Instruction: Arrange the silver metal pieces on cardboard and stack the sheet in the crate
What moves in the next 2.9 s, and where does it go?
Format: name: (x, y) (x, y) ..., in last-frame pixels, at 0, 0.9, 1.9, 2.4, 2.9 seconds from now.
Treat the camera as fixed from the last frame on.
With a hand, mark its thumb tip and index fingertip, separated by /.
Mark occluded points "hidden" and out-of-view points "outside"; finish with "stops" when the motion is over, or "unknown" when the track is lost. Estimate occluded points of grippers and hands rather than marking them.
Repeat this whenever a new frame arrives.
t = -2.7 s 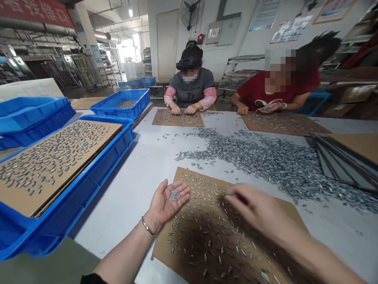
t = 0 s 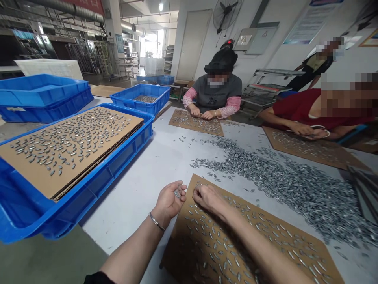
left hand: (180, 184)/(181, 182) (183, 186)/(180, 181) (186, 186)/(184, 186) (194, 191)/(187, 190) (188, 187)/(183, 187)
right hand: (197, 196)/(198, 201) (198, 193)/(197, 196) (199, 192)/(201, 196) (190, 189)/(192, 192) (200, 186)/(200, 190)

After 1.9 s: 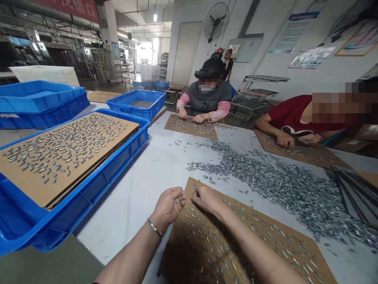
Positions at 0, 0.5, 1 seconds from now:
left hand: (183, 191)/(180, 190) (190, 195)/(183, 194) (184, 192)/(179, 192)
right hand: (195, 196)/(198, 201) (187, 194)/(188, 196) (196, 190)/(196, 194)

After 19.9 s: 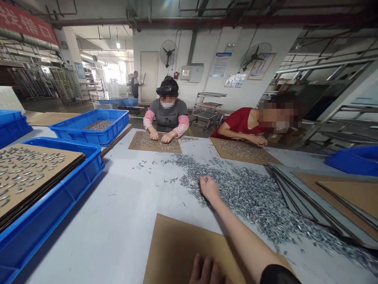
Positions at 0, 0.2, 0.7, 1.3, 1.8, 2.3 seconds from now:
large handful of silver metal pieces: (205, 181) (216, 190) (222, 242) outside outside outside
left hand: outside/(226, 278) outside/(226, 277) outside/(208, 273) outside/(196, 278) outside outside
right hand: (200, 177)/(200, 179) (214, 178)/(215, 182) (214, 220)/(215, 228) outside outside (238, 274)/(221, 263)

